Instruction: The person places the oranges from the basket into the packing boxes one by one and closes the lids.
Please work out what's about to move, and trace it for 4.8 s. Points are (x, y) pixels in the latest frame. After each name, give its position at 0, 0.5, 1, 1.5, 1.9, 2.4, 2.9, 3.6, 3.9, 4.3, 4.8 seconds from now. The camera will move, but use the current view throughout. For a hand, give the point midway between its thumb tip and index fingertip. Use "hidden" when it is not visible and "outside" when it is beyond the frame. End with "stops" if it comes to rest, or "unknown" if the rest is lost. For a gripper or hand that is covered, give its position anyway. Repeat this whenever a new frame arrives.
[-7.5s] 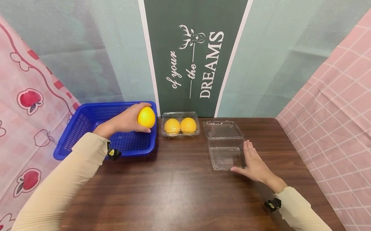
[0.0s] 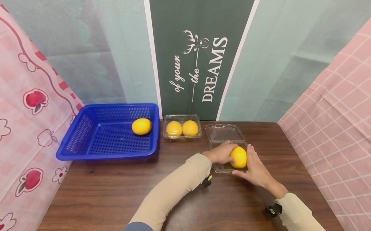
left hand: (242, 154) (240, 153) (239, 151) (237, 145) (235, 141) (230, 135) (224, 130) (206, 121) (198, 115) (185, 107) (161, 98)

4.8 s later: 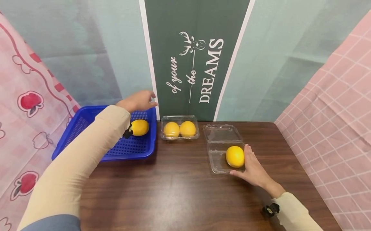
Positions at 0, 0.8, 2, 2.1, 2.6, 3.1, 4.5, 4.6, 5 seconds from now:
orange: (139, 128) (139, 128) (143, 121) (143, 121) (143, 126) (142, 128) (142, 122) stops
left hand: (159, 101) (142, 116) (144, 122) (144, 122) (143, 126) (144, 128) (144, 122) stops

